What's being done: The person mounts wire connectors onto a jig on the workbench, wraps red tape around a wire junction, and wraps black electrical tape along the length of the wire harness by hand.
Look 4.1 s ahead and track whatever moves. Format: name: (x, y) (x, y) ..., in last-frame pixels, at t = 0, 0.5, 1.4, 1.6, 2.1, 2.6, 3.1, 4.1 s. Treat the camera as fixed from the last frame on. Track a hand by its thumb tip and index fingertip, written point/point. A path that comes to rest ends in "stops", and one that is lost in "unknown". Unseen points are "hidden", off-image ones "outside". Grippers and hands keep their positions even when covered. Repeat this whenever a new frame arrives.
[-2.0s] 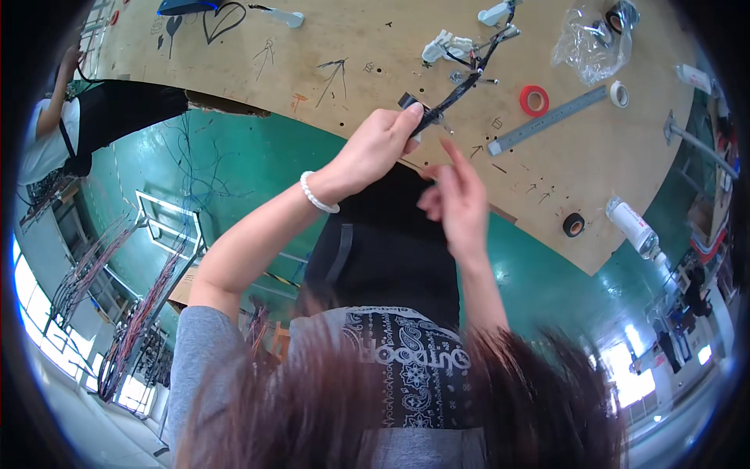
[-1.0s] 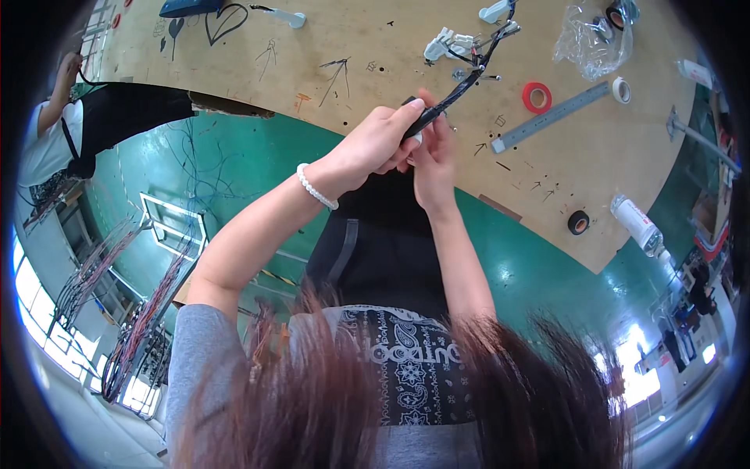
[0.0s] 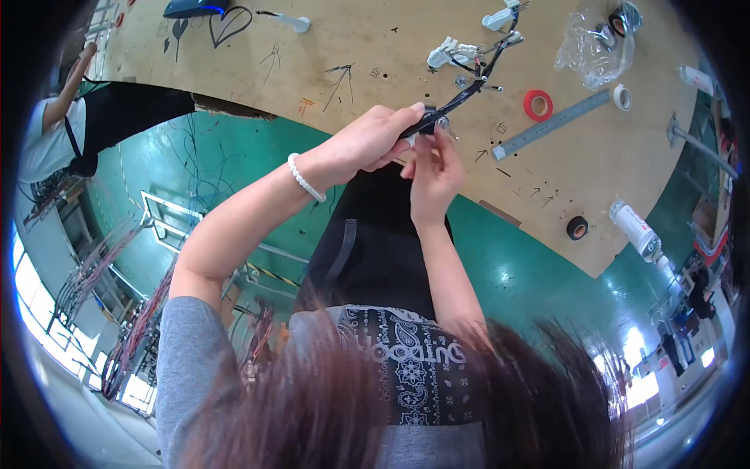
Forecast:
black tape roll: (428, 120) (409, 102) (422, 101) (425, 101) (445, 110) (438, 102) (445, 115) (514, 166)
black-sleeved wire harness: (438, 115) (476, 76) (492, 65) (439, 113) (432, 119) (440, 131) (431, 131) (435, 141)
left hand: (420, 105)/(398, 148) (422, 117)/(390, 152) (419, 129)/(393, 151) (414, 119)/(399, 156) (412, 114)/(402, 149) (429, 130)/(416, 169) (420, 126)/(412, 165) (420, 171)/(413, 135)
right hand: (419, 144)/(432, 121) (432, 105)/(439, 101) (399, 92)/(423, 85) (471, 116)/(484, 108) (444, 125)/(433, 104) (447, 116)/(443, 118) (450, 127)/(437, 105) (505, 160)/(521, 150)

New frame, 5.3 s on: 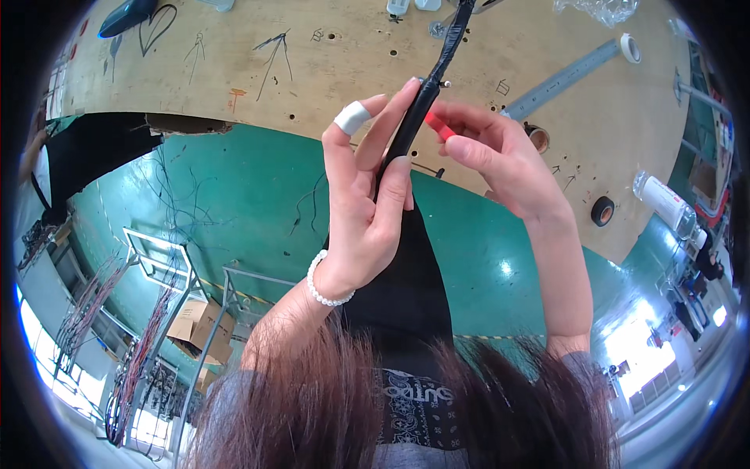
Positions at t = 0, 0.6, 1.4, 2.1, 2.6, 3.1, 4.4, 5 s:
red tape roll: (441, 127) (446, 142) (446, 140) (444, 143) (358, 91) (428, 128) hidden (569, 83)
black-sleeved wire harness: (416, 115) (415, 121) (416, 120) (421, 118) (397, 168) (421, 118) (367, 111) (309, 121)
left hand: (401, 160)/(377, 99) (399, 161)/(382, 104) (397, 166)/(384, 102) (410, 141)/(418, 129) (417, 144)/(428, 151) (397, 116)/(425, 168) (366, 122)/(371, 166) (340, 205)/(334, 204)
right hand: (455, 138)/(433, 112) (469, 158)/(420, 117) (473, 152)/(421, 114) (466, 161)/(454, 133) (379, 102)/(376, 79) (440, 149)/(438, 131) (467, 169)/(468, 172) (508, 146)/(528, 141)

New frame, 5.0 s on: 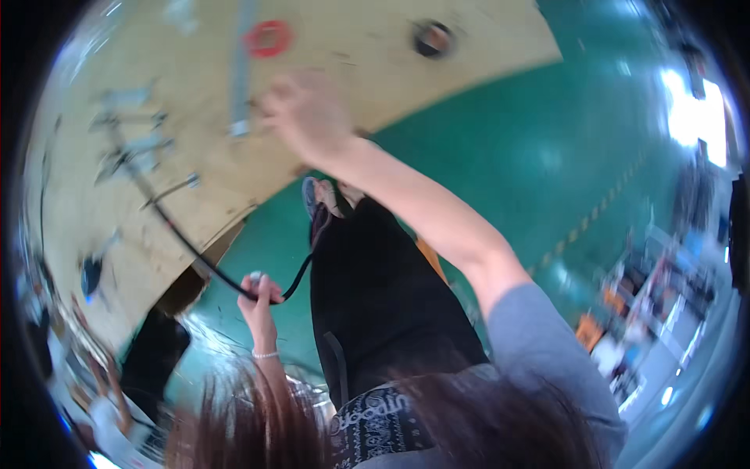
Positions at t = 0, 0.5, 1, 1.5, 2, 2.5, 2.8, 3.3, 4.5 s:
black tape roll: hidden hidden hidden hidden (358, 302) (357, 334) (377, 345) (384, 347) (362, 339)
black-sleeved wire harness: (197, 253) (283, 315) (168, 267) (260, 254) (282, 344) (305, 312) (334, 338) (341, 341) (344, 331)
orange plastic stool: hidden (415, 286) (422, 261) hidden hidden hidden hidden hidden hidden
left hand: (264, 276)/(264, 278) (246, 304)/(252, 306) (276, 310)/(275, 310) (308, 302)/(308, 297) (313, 358)/(306, 352) (358, 343)/(338, 346) (376, 337)/(358, 338) (375, 340)/(369, 339) (357, 344)/(349, 330)
right hand: (273, 132)/(272, 113) (433, 268)/(434, 270) (386, 270)/(387, 266) (399, 178)/(404, 180) (365, 297)/(362, 294) (362, 324)/(363, 322) (381, 336)/(382, 331) (389, 343)/(387, 335) (365, 332)/(364, 326)

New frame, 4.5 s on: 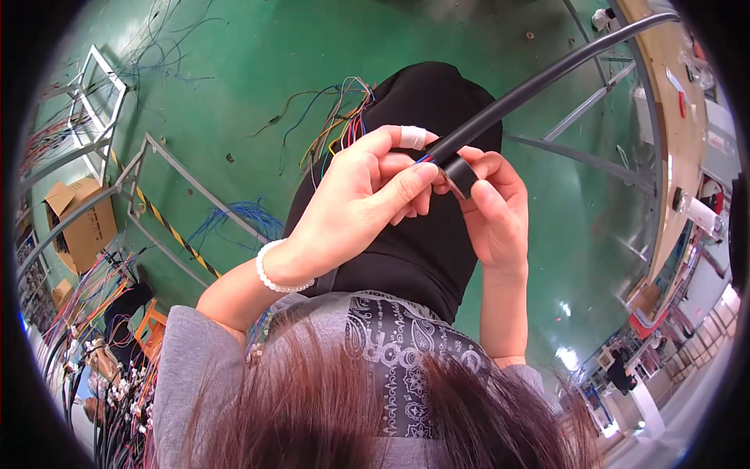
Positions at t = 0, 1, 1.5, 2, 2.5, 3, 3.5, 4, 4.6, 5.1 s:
black tape roll: (458, 177) (430, 134) (478, 208) (455, 151) (441, 138) (440, 145) (439, 148) (472, 196) (464, 206) (463, 200)
black-sleeved wire harness: (472, 128) (487, 136) (485, 141) (509, 156) (486, 144) (497, 149) (494, 166) (488, 176) (489, 207) (490, 209)
left hand: (433, 164)/(431, 140) (441, 168)/(434, 178) (434, 173)/(421, 174) (461, 173)/(439, 202) (441, 161)/(435, 184) (450, 190)/(421, 202) (448, 176)/(434, 212) (435, 203)/(440, 215) (437, 250)/(432, 245) (432, 250)/(426, 246)
right hand: (475, 183)/(466, 178) (502, 124)/(515, 118) (476, 228)/(474, 209) (527, 177)/(539, 167) (457, 169)/(447, 167) (490, 161)/(492, 154) (460, 177)/(467, 145) (483, 208)/(479, 197) (460, 247)/(452, 249) (464, 248)/(455, 238)

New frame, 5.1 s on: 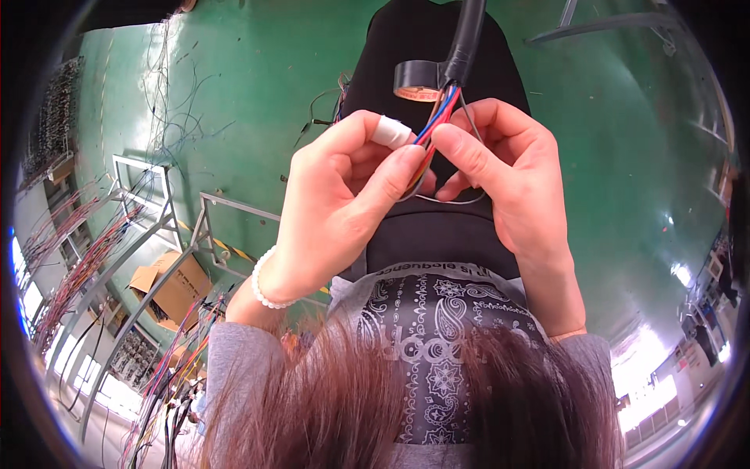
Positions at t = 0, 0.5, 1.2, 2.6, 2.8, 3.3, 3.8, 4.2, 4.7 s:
black tape roll: (417, 81) (407, 80) (411, 81) (411, 75) (435, 73) (421, 68) (418, 68) (412, 70) (435, 75)
black-sleeved wire harness: (455, 74) (450, 77) (454, 76) (456, 73) (478, 72) (462, 69) (459, 69) (454, 68) (478, 91)
left hand: (412, 150)/(409, 152) (417, 165)/(411, 157) (410, 158)/(406, 150) (428, 175)/(408, 173) (431, 158)/(410, 129) (414, 134)/(407, 122) (407, 134)/(404, 120) (418, 151)/(415, 143) (345, 157)/(338, 166)
right hand: (443, 129)/(442, 129) (440, 134)/(438, 130) (451, 132)/(448, 122) (463, 131)/(447, 144) (476, 127)/(456, 132) (448, 126)/(436, 119) (447, 126)/(426, 119) (439, 134)/(426, 120) (524, 130)/(486, 127)

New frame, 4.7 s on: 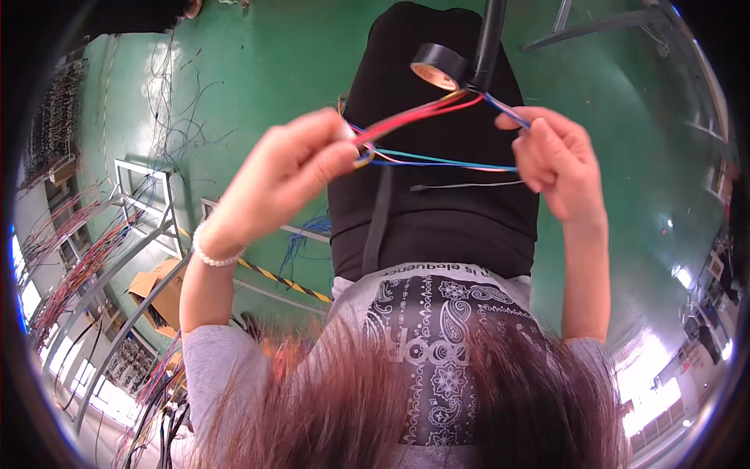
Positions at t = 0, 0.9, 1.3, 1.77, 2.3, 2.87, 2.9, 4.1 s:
black tape roll: (438, 67) (440, 50) (439, 47) (466, 63) (442, 60) (370, 53) (361, 55) (445, 98)
black-sleeved wire harness: (480, 81) (476, 64) (472, 53) (498, 72) (477, 66) (408, 61) (401, 57) (426, 58)
left hand: (350, 146)/(343, 157) (290, 244)/(289, 254) (251, 202)/(254, 196) (476, 97)/(475, 110) (430, 95)/(437, 85) (405, 80)/(414, 124) (404, 81)/(410, 126) (402, 76)/(420, 135)
right hand: (526, 119)/(489, 120) (547, 227)/(526, 249) (472, 230)/(465, 231) (447, 237)/(453, 234) (484, 117)/(480, 146) (445, 161)/(434, 158) (456, 138)/(441, 128) (455, 110)/(453, 93)

